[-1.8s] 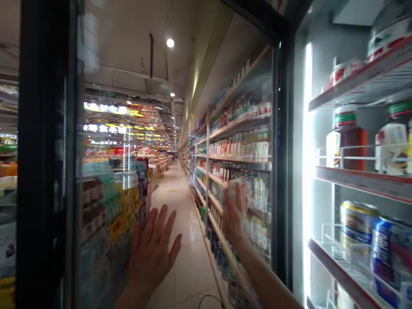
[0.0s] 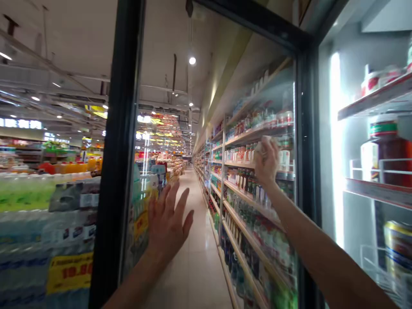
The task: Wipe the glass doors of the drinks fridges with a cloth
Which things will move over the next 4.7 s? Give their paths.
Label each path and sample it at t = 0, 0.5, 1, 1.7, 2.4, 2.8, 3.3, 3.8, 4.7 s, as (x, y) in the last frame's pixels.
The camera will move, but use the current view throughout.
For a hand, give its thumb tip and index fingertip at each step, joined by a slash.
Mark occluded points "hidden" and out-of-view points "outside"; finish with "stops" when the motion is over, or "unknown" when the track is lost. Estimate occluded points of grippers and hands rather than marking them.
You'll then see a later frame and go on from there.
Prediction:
small white cloth: (266, 149) (279, 138) (225, 133) (214, 128) (202, 152) (216, 152) (216, 177) (218, 219) (244, 167)
left hand: (188, 203)/(186, 181) (183, 179)/(173, 154) unknown
right hand: (251, 154)/(255, 143) (268, 144)/(272, 130) (233, 144)/(229, 129) (210, 151)/(206, 134) (196, 174)/(191, 157) (206, 182)/(202, 165) (212, 198)/(207, 182) (223, 220)/(215, 206) (234, 181)/(235, 166)

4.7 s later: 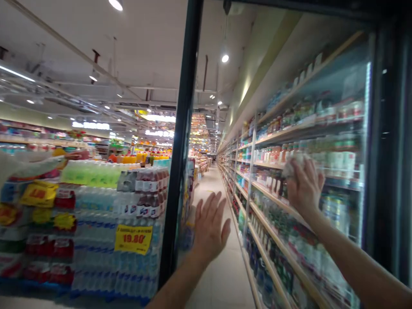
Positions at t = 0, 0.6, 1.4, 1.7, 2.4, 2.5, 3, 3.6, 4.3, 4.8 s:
small white cloth: (296, 168) (251, 214) (252, 189) (317, 149) (262, 139) (322, 118) (239, 120) (221, 143) (224, 111) (242, 147)
left hand: (227, 217)/(229, 197) (230, 198)/(229, 179) (225, 199)/(230, 182) (224, 189)/(226, 170) (238, 166)/(234, 145) (238, 166)/(233, 145) (217, 167)/(211, 143) (244, 151)/(236, 131) (226, 123)/(235, 112) (236, 153)/(240, 136)
right hand: (282, 182)/(284, 166) (265, 226)/(257, 213) (258, 200)/(251, 185) (294, 163)/(299, 147) (276, 143)/(268, 130) (295, 129)/(293, 112) (243, 144)/(236, 128) (227, 162)/(224, 141) (287, 168)/(285, 152) (289, 170)/(287, 152)

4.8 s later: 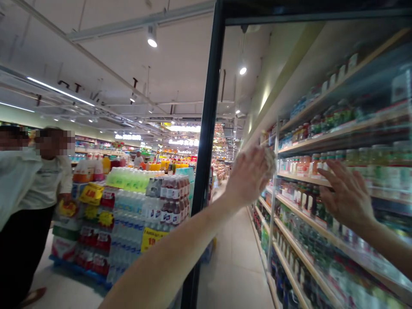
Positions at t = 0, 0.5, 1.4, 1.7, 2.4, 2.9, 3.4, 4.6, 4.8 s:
small white cloth: (264, 163) (246, 166) (275, 268) (272, 249) (271, 182) (261, 154) (258, 180) (350, 153) (276, 184)
left hand: (258, 169)/(261, 152) (252, 197)/(260, 182) (258, 242)/(276, 236) (255, 221)/(273, 215) (257, 184)/(269, 174) (257, 171)/(265, 158) (253, 196)/(265, 184) (248, 211)/(235, 179) (241, 203)/(235, 178)
right hand: (320, 188)/(317, 168) (315, 188)/(313, 171) (326, 189)/(318, 173) (326, 189)/(318, 173) (325, 190)/(317, 174) (323, 190)/(317, 173) (323, 189)/(316, 174) (306, 160)/(315, 147) (284, 189)/(277, 176)

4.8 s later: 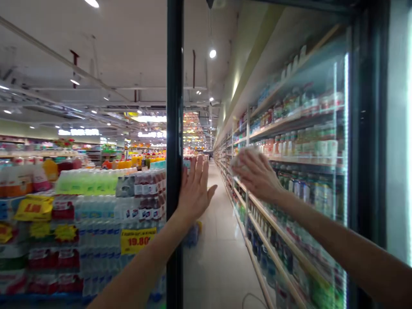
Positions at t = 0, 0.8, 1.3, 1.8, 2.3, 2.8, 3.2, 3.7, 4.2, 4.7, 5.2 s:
small white cloth: (245, 163) (289, 190) (291, 197) (263, 219) (317, 221) (297, 216) (257, 162) (242, 125) (231, 95) (209, 141) (232, 210)
left hand: (215, 184)/(209, 162) (228, 216)/(227, 197) (227, 217)/(226, 200) (230, 230)/(233, 217) (237, 234)/(232, 216) (235, 240)/(232, 222) (225, 185)/(219, 166) (223, 185)/(219, 168) (216, 195)/(214, 174) (197, 204)/(199, 183) (210, 211)/(212, 194)
right hand: (251, 166)/(246, 156) (271, 201)/(269, 187) (275, 209)/(276, 193) (270, 227)/(262, 214) (291, 231)/(291, 216) (290, 228)/(290, 213) (267, 170)/(260, 157) (252, 129)/(244, 120) (214, 118)/(207, 106) (209, 172)/(198, 160) (234, 215)/(220, 206)

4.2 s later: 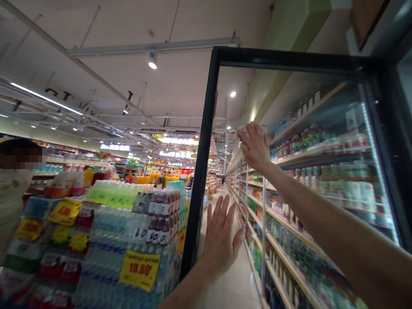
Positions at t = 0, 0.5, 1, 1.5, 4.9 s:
small white cloth: (252, 135) (231, 171) (251, 247) (319, 239) hidden
left hand: (236, 227)/(236, 205) (219, 234)/(223, 212) (228, 245)/(232, 225) (230, 245)/(237, 228) (262, 280)/(258, 252)
right hand: (237, 152)/(231, 141) (230, 201)/(220, 188) (254, 254)/(239, 241) (297, 254)/(299, 233) unknown

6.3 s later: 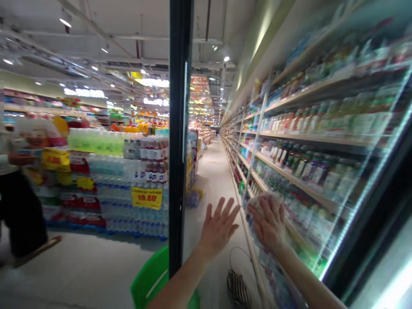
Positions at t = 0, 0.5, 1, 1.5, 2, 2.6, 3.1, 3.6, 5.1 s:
small white cloth: (265, 207) (336, 208) (279, 213) (305, 206) (302, 211) (326, 204) (284, 200) (337, 177) (249, 71)
left hand: (237, 224)/(240, 208) (238, 220)/(238, 204) (238, 221)/(238, 204) (243, 225)/(238, 205) (244, 224)/(238, 203) (245, 225)/(238, 203) (242, 215)/(243, 197) (251, 191)/(250, 170) (232, 163)/(236, 139)
right hand: (264, 214)/(257, 202) (305, 216)/(316, 202) (283, 219)/(277, 205) (285, 217)/(282, 203) (292, 220)/(293, 204) (303, 213)/(312, 199) (276, 207)/(269, 192) (318, 186)/(326, 168) (255, 90)/(242, 71)

